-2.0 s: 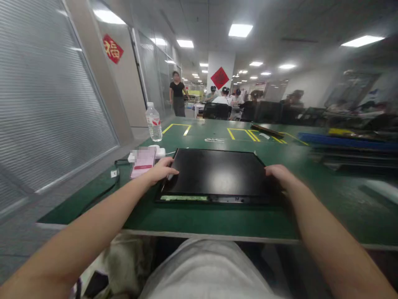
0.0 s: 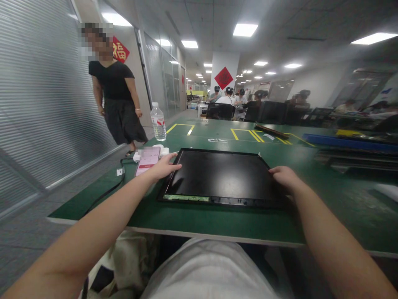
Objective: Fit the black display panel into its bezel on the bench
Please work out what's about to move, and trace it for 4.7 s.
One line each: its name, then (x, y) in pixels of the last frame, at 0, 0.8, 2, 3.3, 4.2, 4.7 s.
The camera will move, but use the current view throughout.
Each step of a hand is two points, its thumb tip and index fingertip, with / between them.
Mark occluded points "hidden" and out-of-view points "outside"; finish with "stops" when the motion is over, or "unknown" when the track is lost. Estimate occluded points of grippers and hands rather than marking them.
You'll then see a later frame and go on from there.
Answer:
left hand: (184, 166)/(181, 156) (176, 194)/(190, 173) (182, 186)/(187, 177) (173, 171)/(178, 168) stops

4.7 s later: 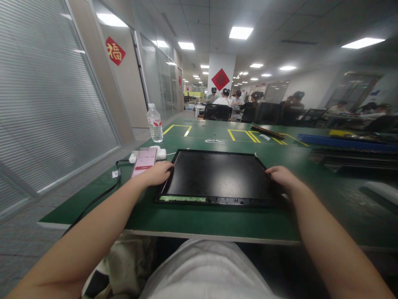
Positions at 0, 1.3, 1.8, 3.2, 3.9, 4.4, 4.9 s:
black display panel: (218, 172) (218, 169) (217, 170) (217, 164) (226, 152) (255, 146) (285, 152)
left hand: (169, 171)/(175, 169) (173, 164)/(174, 151) (178, 169)/(178, 157) (176, 162)/(177, 149) (171, 150)/(172, 139) (169, 148)/(177, 151) (179, 155)/(177, 166)
right hand: (269, 179)/(262, 174) (270, 179)/(263, 175) (270, 179)/(263, 175) (266, 172)/(264, 168) (281, 154)/(279, 153) (299, 153)/(296, 150) (307, 158)/(317, 156)

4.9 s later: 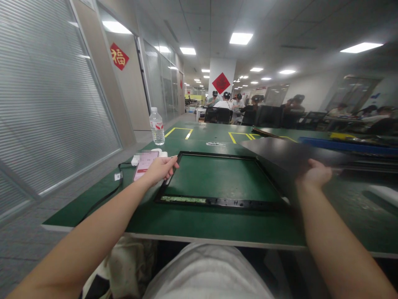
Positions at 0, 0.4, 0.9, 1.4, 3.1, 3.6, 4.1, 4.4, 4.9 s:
black display panel: (286, 155) (289, 162) (284, 162) (282, 161) hidden (234, 157) (213, 161) stops
left hand: (180, 158)/(178, 168) (184, 167)/(184, 169) (185, 176)/(185, 173) (184, 179)/(185, 174) (180, 160)/(181, 160) (173, 155)/(177, 152) (166, 152)/(172, 148) (165, 151)/(169, 145) (170, 154)/(175, 145)
right hand: (308, 162)/(318, 160) (310, 165)/(323, 165) (300, 172)/(308, 170) (295, 173)/(301, 167) unknown

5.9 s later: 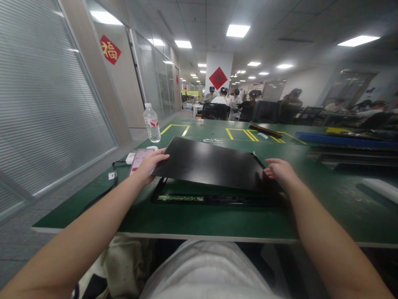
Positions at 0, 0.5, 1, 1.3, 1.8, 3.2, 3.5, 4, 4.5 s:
left hand: (171, 156)/(174, 150) (174, 160)/(177, 153) (174, 160)/(176, 153) (172, 158)/(175, 152) (174, 160)/(176, 153) (177, 163)/(179, 157) (177, 163)/(180, 157) (179, 164)/(181, 158) (179, 166)/(181, 159)

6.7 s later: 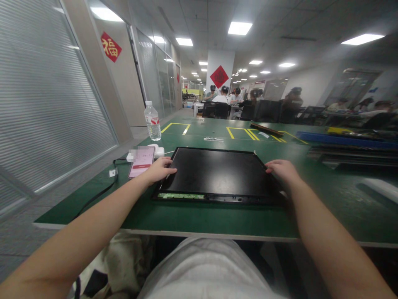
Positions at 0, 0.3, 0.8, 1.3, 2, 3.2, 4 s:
left hand: (177, 170)/(175, 168) (178, 170)/(176, 168) (178, 170)/(176, 167) (182, 178)/(182, 166) (174, 193)/(187, 173) (176, 190)/(187, 176) (165, 171)/(179, 167)

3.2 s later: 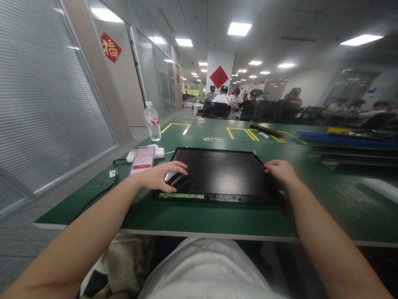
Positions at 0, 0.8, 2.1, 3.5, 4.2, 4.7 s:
left hand: (176, 191)/(187, 176) (165, 171)/(179, 168) (175, 172)/(179, 168) (173, 190)/(185, 176) (174, 171)/(180, 169) (175, 171)/(177, 167)
right hand: (269, 169)/(264, 168) (268, 169)/(263, 168) (267, 170)/(262, 169) (267, 170)/(262, 169) (267, 170)/(262, 169) (264, 188)/(258, 165)

